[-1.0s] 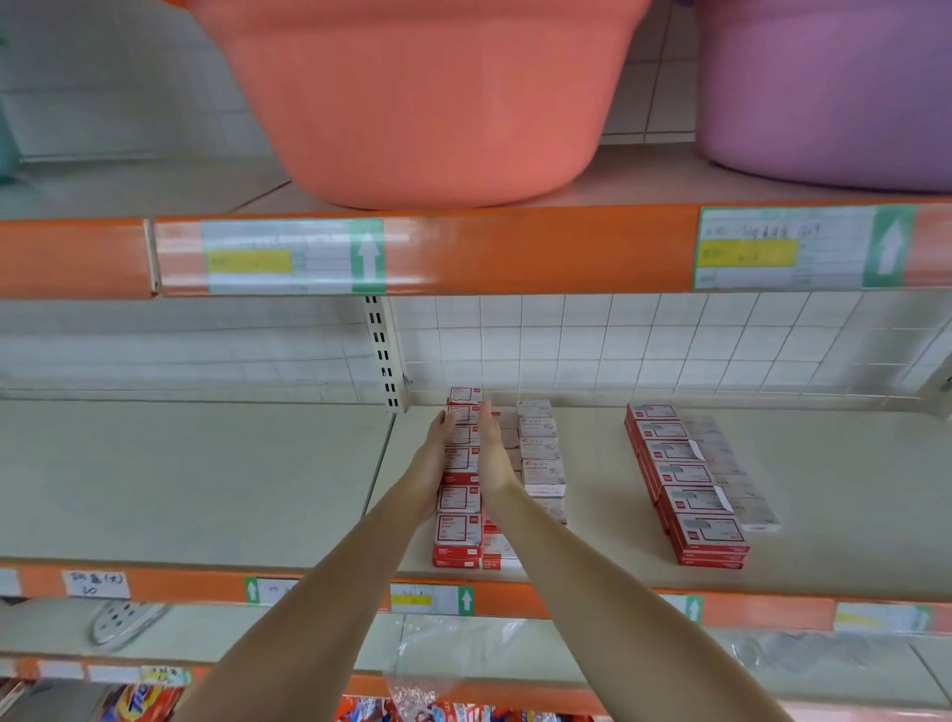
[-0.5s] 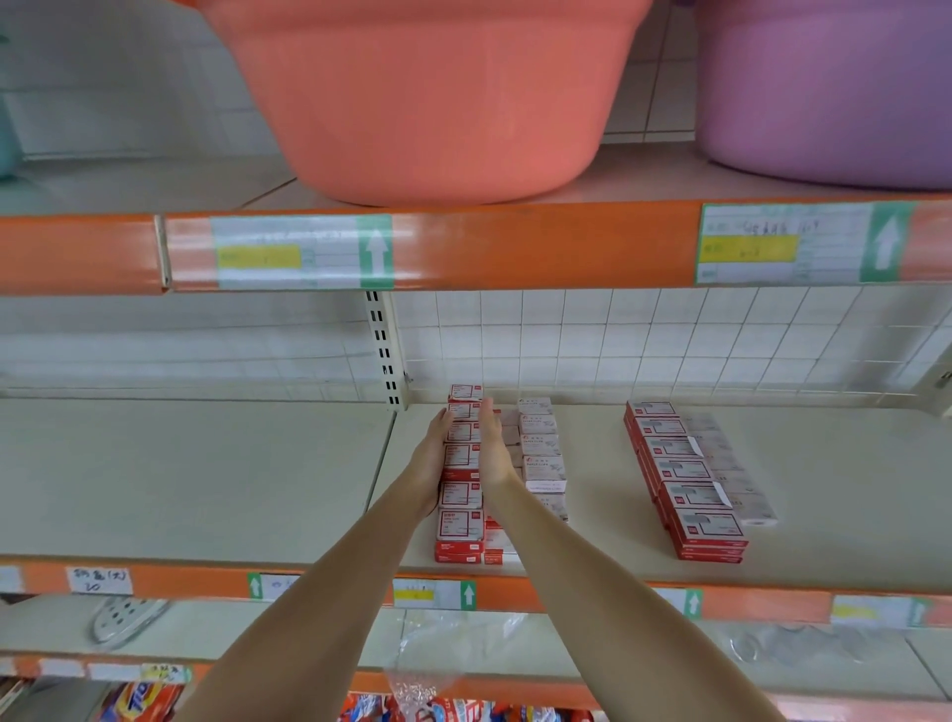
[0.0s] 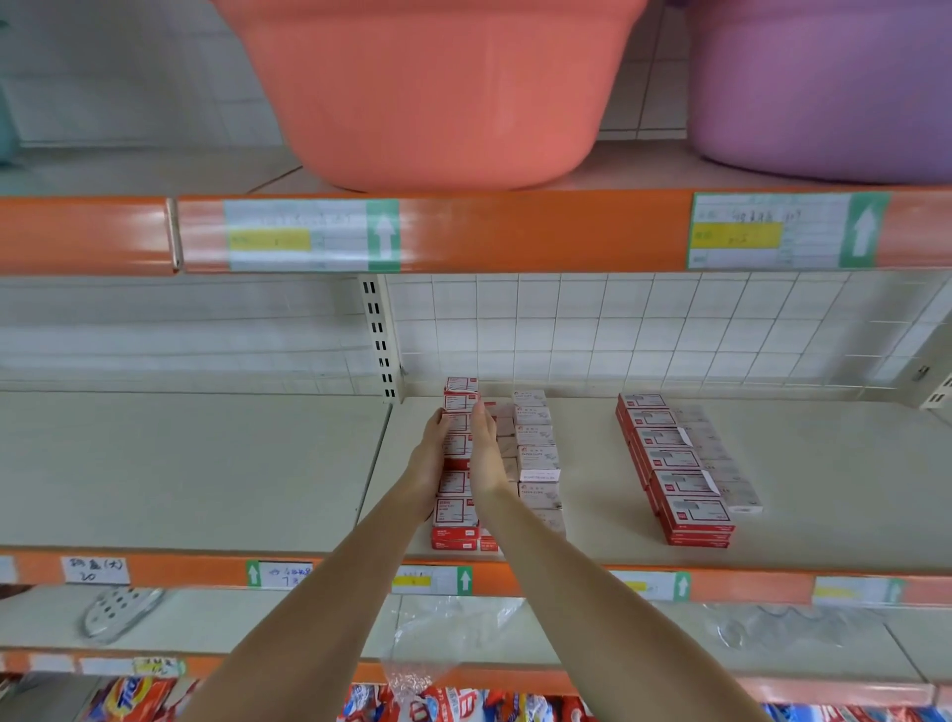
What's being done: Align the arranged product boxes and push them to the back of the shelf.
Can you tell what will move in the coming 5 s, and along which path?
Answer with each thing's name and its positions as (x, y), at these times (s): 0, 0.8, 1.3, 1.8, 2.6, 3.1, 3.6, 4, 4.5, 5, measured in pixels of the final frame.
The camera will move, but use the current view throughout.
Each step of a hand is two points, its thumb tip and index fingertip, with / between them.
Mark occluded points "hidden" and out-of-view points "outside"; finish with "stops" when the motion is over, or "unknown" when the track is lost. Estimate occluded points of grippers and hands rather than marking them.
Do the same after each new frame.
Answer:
left hand: (456, 416)/(470, 408) (482, 409)/(473, 377) (487, 406)/(470, 367) (487, 409)/(474, 372) (494, 405)/(476, 377) (492, 408)/(477, 380) (496, 411)/(497, 395) (503, 412)/(508, 396) (503, 411)/(508, 397) (484, 401)/(467, 374)
right hand: (477, 396)/(476, 400) (507, 434)/(522, 390) (513, 422)/(532, 389) (513, 419)/(535, 390) (510, 450)/(546, 408) (509, 448)/(545, 408) (569, 425)/(565, 404) (556, 432)/(550, 405) (553, 428)/(544, 414) (537, 401)/(542, 387)

